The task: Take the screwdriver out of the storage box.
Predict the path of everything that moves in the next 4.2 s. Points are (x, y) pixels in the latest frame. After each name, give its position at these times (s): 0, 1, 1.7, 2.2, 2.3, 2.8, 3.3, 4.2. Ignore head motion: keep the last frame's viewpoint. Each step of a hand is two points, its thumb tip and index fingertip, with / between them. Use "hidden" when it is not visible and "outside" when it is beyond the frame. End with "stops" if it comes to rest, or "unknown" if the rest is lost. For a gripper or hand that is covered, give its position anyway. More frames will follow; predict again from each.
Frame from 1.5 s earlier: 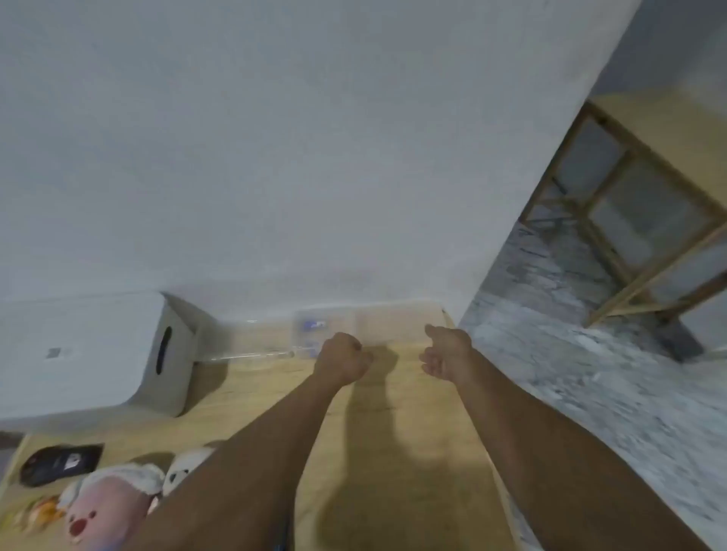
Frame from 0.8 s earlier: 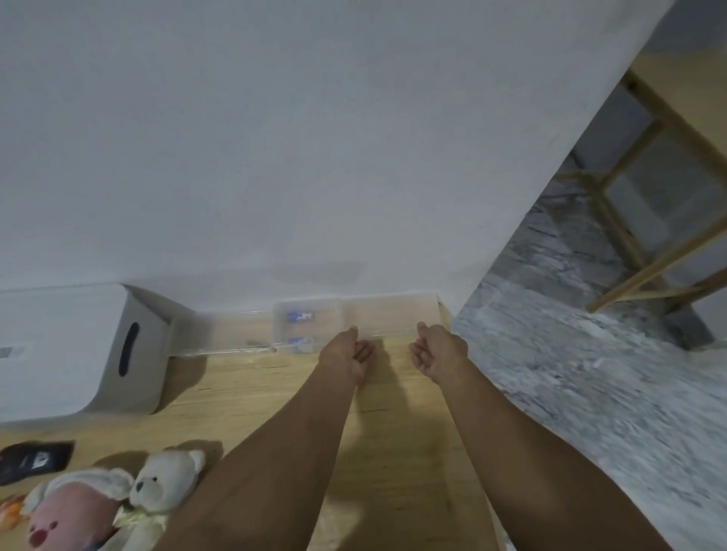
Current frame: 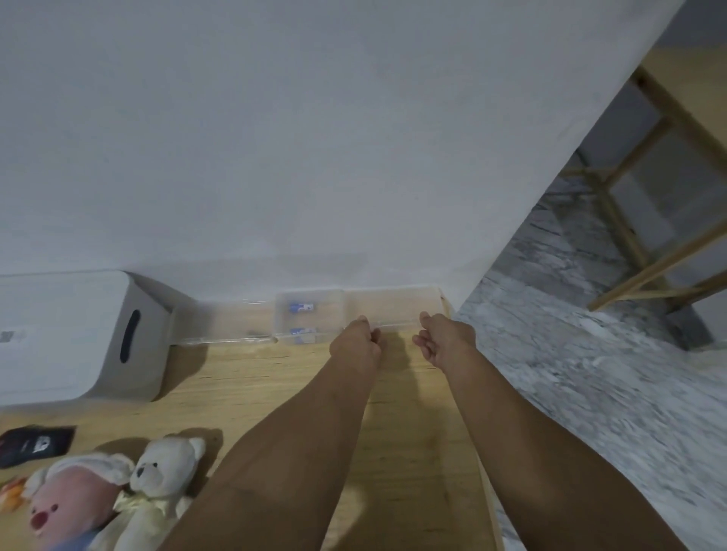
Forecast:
left hand: (366, 314)/(363, 322) (295, 331)/(303, 336) (292, 323)/(284, 341) (288, 319)/(280, 345) (290, 319)/(290, 340) (230, 323)/(246, 343) (201, 344)/(201, 346) (193, 333)/(199, 339)
right hand: (420, 318)/(423, 328) (401, 308)/(417, 328) (295, 330)/(297, 346) (296, 327)/(298, 340) (296, 325)/(298, 338) (300, 328)/(301, 344) (232, 339)/(237, 347) (241, 325)/(238, 331)

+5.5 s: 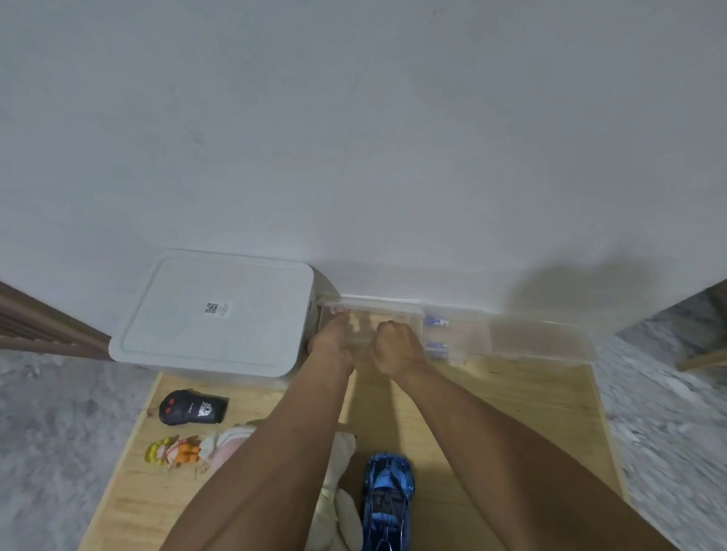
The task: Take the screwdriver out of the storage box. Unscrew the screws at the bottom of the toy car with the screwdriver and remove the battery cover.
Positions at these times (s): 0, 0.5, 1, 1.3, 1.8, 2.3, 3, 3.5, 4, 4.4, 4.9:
small screwdriver: hidden hidden hidden hidden (379, 338) (401, 369) (419, 398) (430, 371) (428, 360) (427, 355) (433, 344)
long clear plastic storage box: (371, 320) (370, 318) (370, 313) (370, 310) (378, 316) (459, 410) stops
blue toy car: (387, 504) (387, 504) (387, 504) (387, 504) (387, 504) (387, 504) (394, 520) (405, 443) (395, 417) (396, 404) (403, 396)
black battery cover: hidden hidden hidden hidden hidden hidden hidden hidden (403, 418) (403, 406) (411, 397)
left hand: (351, 313)/(340, 326) (350, 298)/(339, 318) (347, 295)/(341, 317) (348, 293)/(340, 316) (349, 299)/(338, 320) (375, 382)/(367, 389) (402, 500)/(373, 469) (413, 412)/(401, 418) (389, 389)/(406, 392) (404, 393)/(391, 376) (407, 382)/(379, 340)
right hand: (384, 340)/(381, 339) (387, 324)/(389, 318) (393, 320)/(387, 316) (397, 321)/(389, 317) (394, 339)/(380, 337) (401, 357)/(408, 367) (413, 391)/(416, 401) (433, 362)/(437, 354) (426, 355)/(441, 344) (428, 345)/(437, 337) (430, 341)/(442, 332)

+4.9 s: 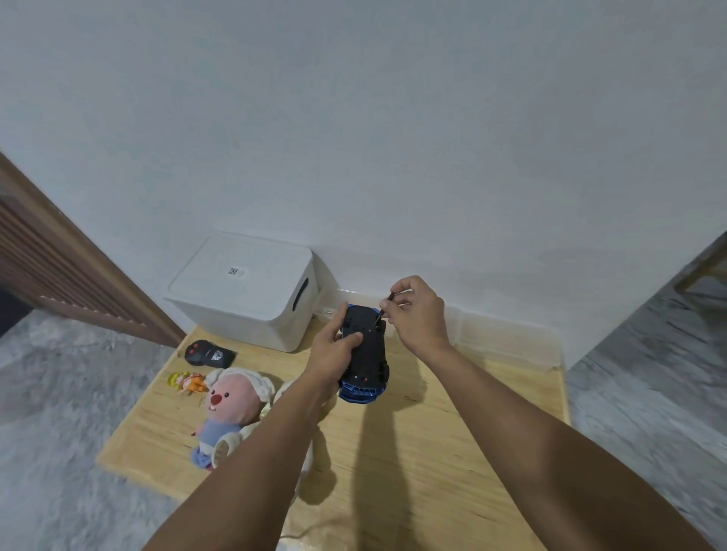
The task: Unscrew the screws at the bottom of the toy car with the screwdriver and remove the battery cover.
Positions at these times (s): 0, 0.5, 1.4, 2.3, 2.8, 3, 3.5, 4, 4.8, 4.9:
small screwdriver: (385, 307) (387, 305) (382, 302) (377, 293) (381, 293) (379, 293) (386, 285) stops
blue toy car: (363, 354) (367, 353) (370, 351) (365, 342) (368, 342) (366, 336) (375, 330) stops
black battery cover: (366, 351) (369, 349) (372, 348) (368, 337) (370, 337) (368, 332) (376, 326) stops
left hand: (362, 335)/(348, 304) (365, 335)/(352, 303) (368, 332)/(353, 302) (362, 322)/(346, 293) (365, 322)/(348, 294) (363, 318)/(345, 292) (370, 312)/(353, 284) stops
right hand: (382, 304)/(391, 295) (386, 303)/(394, 295) (381, 293)/(379, 287) (383, 282)/(375, 277) (383, 282)/(383, 278) (383, 281)/(382, 278) (390, 270)/(393, 271) (384, 270)/(386, 266) (378, 267)/(383, 263) (382, 265)/(382, 261)

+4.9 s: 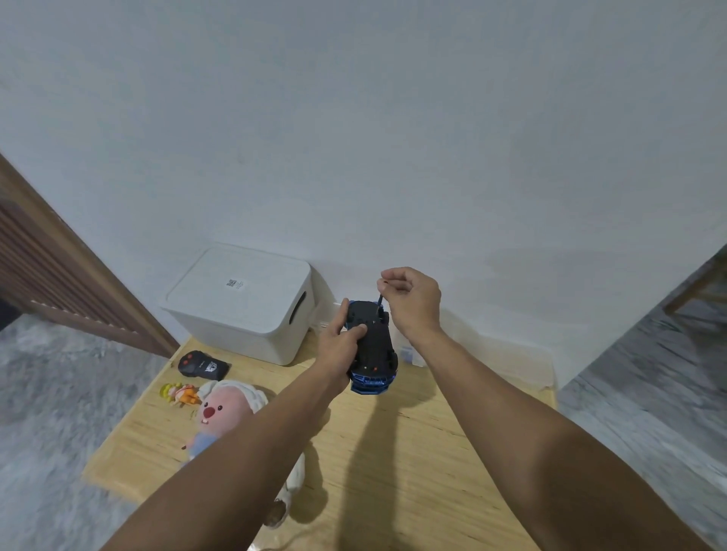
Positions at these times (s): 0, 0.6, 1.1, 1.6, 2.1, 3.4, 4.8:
small screwdriver: (381, 300) (398, 276) hidden hidden hidden hidden hidden
blue toy car: (370, 347) (370, 349) (369, 355) (357, 372) (348, 389) (352, 400) (360, 401)
black battery cover: (373, 343) (372, 344) (372, 352) (357, 367) (345, 382) (354, 377) (410, 411)
left hand: (367, 328)/(349, 301) (367, 328)/(352, 299) (366, 338)/(353, 303) (353, 358)/(341, 323) (340, 375)/(329, 341) (335, 383)/(333, 352) (347, 386)/(346, 354)
right hand: (380, 282)/(380, 278) (401, 282)/(382, 273) (377, 331)/(374, 332) (388, 354)/(384, 361) (403, 406)/(398, 402) (363, 368)/(364, 365) (426, 396)/(426, 389)

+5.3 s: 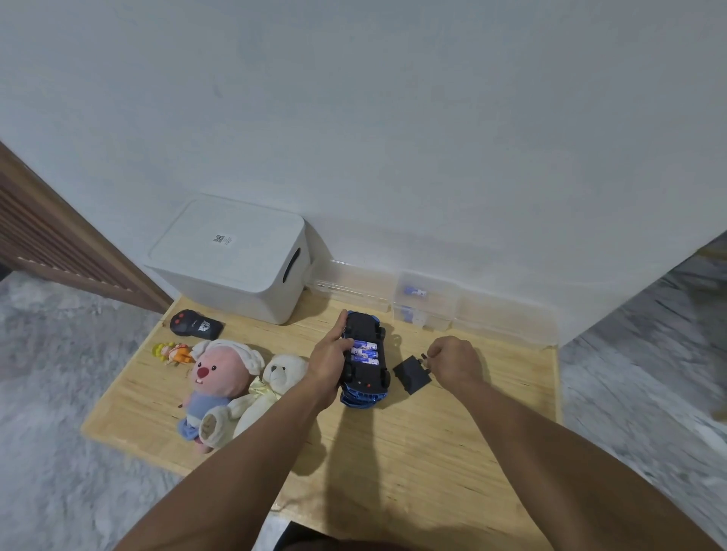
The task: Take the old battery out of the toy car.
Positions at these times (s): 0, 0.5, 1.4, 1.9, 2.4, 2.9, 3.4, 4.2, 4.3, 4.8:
blue toy car: (365, 359) (373, 355) (374, 347) (369, 344) (365, 338) (367, 336) stops
blue and white battery: (365, 344) (372, 340) (374, 326) (406, 332) (401, 325) (401, 328) (392, 327) (393, 319) hidden hidden
blue and white battery: (365, 352) (373, 348) (376, 339) (368, 336) (368, 333) (369, 332) (370, 326) (372, 317) (380, 311) hidden
blue and white battery: (365, 360) (373, 355) (376, 347) (369, 344) (370, 340) hidden hidden (373, 336) stops
left hand: (351, 344)/(350, 312) (360, 345)/(356, 306) (363, 335)/(352, 295) (351, 324)/(344, 295) (351, 320)/(338, 308) (360, 323)/(361, 316) (360, 324)/(357, 304) (358, 314)/(338, 284) (356, 314)/(338, 283) (349, 315)/(342, 286)
right hand: (431, 359)/(429, 359) (404, 336)/(402, 336) (381, 325)/(386, 323) (400, 319)/(393, 316) (383, 327)/(378, 326) (376, 328)/(376, 329) (367, 327)/(371, 325) (373, 319)/(370, 317) (381, 311)/(378, 310) (398, 322)/(392, 321)

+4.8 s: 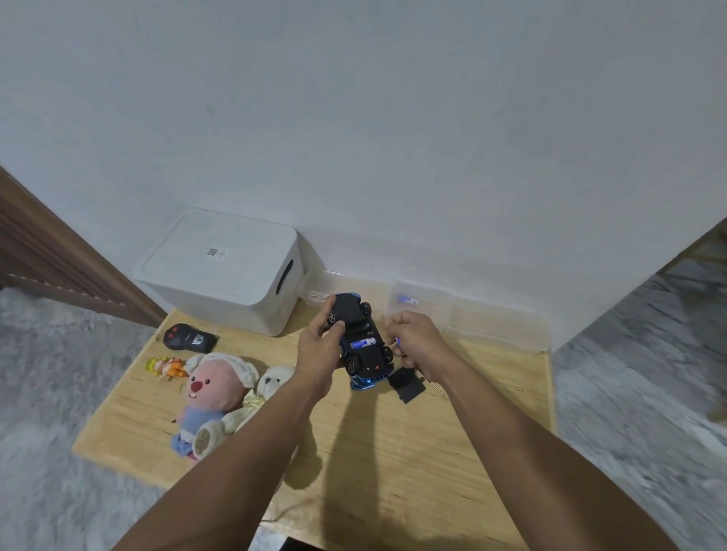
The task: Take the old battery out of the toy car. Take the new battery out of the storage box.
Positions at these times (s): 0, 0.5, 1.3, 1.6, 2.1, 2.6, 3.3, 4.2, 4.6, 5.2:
blue toy car: (360, 341) (360, 337) (362, 344) (362, 339) (362, 338) (362, 345) (367, 349) (355, 376) (360, 386) (355, 376)
blue and white battery: (363, 343) (364, 341) (369, 347) (368, 342) (371, 336) (383, 333) hidden hidden hidden hidden
left hand: (342, 325)/(335, 297) (347, 324)/(334, 293) (351, 329)/(341, 297) (351, 326)/(339, 295) (352, 326)/(338, 296) (351, 331)/(323, 297) (359, 332)/(355, 318) (370, 366)/(361, 355) (374, 384)/(346, 356) (438, 346)/(434, 333)
right hand: (391, 331)/(385, 330) (383, 337)/(378, 341) (380, 340)/(373, 339) (380, 336)/(379, 335) (375, 333)/(382, 331) (389, 328)/(383, 322) (390, 340)/(381, 333) (406, 353)/(399, 350) (421, 365)/(412, 359) (479, 350)/(471, 345)

